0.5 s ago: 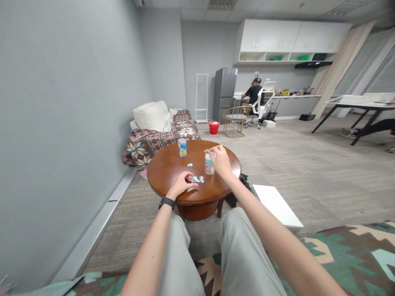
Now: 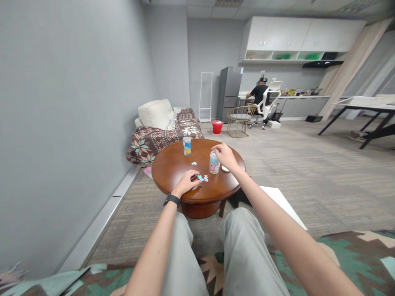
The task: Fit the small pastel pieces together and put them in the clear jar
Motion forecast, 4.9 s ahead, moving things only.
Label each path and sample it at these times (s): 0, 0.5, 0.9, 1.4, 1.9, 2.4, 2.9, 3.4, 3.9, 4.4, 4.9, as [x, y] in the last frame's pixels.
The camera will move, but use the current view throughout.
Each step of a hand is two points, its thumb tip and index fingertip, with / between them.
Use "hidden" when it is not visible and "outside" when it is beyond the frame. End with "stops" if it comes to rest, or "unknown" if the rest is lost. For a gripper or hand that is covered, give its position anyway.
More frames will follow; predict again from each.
small pastel puzzle piece: hidden [204, 179] [202, 180] [202, 181] [202, 173] [218, 152] hidden hidden hidden hidden hidden
right hand: [215, 151]/[211, 152] [203, 180]/[202, 179] [203, 180]/[201, 178] [200, 182]/[199, 180] [206, 172]/[204, 174] [219, 153]/[216, 157] [206, 173]/[201, 174] [205, 180]/[203, 179] [203, 181]/[202, 180] stops

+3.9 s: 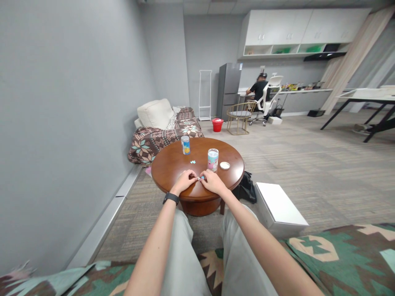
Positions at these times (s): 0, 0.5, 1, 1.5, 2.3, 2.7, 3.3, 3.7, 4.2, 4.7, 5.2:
small pastel puzzle piece: hidden [202, 179] [201, 179] [202, 178] [201, 176] [213, 148] hidden hidden hidden hidden hidden
small pastel puzzle piece: hidden hidden hidden hidden hidden hidden [193, 180] [194, 178] [196, 178] [197, 178] [202, 161]
left hand: [198, 178]/[196, 179] [198, 177]/[197, 180] [198, 179]/[197, 181] [199, 180]/[198, 181] [197, 178]/[196, 177] [194, 178]/[196, 178] [189, 178]/[192, 177] [189, 179]/[193, 178] [192, 178]/[193, 178] [194, 179]/[195, 176] [195, 179]/[196, 180]
right hand: [201, 179]/[200, 178] [200, 180]/[200, 179] [200, 180]/[199, 179] [202, 179]/[202, 177] [203, 176]/[201, 175] [217, 149]/[213, 148] [194, 182]/[193, 179] [194, 180]/[192, 178] [197, 180]/[194, 176] [198, 179]/[195, 177] [205, 161]/[200, 159]

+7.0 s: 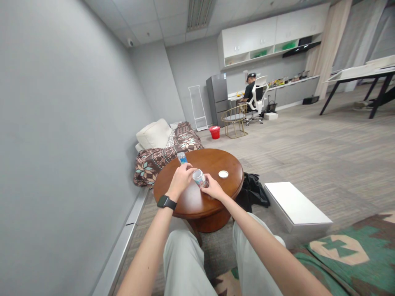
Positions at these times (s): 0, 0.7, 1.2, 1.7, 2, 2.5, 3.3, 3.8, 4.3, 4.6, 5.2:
clear jar with pink and blue label: [200, 178] [201, 176] [202, 177] [201, 177] [202, 177] [203, 176] [203, 174] [203, 176] [202, 177] [208, 172] [197, 180]
small pastel puzzle piece: hidden hidden [193, 186] [195, 186] [195, 187] [199, 168] hidden hidden hidden hidden hidden
left hand: [192, 173]/[195, 173] [192, 180]/[194, 180] [191, 187]/[192, 187] [193, 187]/[195, 187] [194, 190]/[195, 189] [197, 169]/[198, 169] [194, 180]/[196, 181] [191, 184]/[188, 185] [196, 171]/[197, 168] [199, 185]/[198, 177] [203, 187]/[199, 178]

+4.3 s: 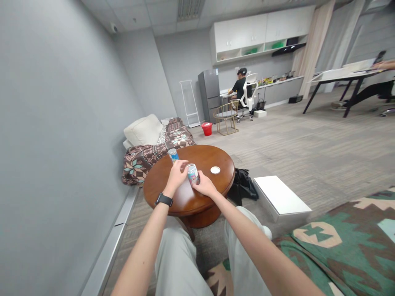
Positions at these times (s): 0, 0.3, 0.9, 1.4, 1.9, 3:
clear jar with pink and blue label: [193, 174] [200, 169] [190, 177] [182, 178] [183, 178] [188, 179]
white round jar lid: [215, 169] [215, 169] [215, 169] [212, 172] [210, 171] [183, 168]
left hand: [187, 168]/[188, 165] [191, 182]/[189, 174] [194, 184]/[190, 175] [191, 182]/[185, 178] [190, 184]/[184, 181] [197, 189]/[191, 179]
right hand: [192, 184]/[194, 176] [194, 178]/[198, 172] [193, 185]/[191, 175] [212, 174]/[211, 169] [212, 175]/[211, 169] [180, 171]/[185, 164]

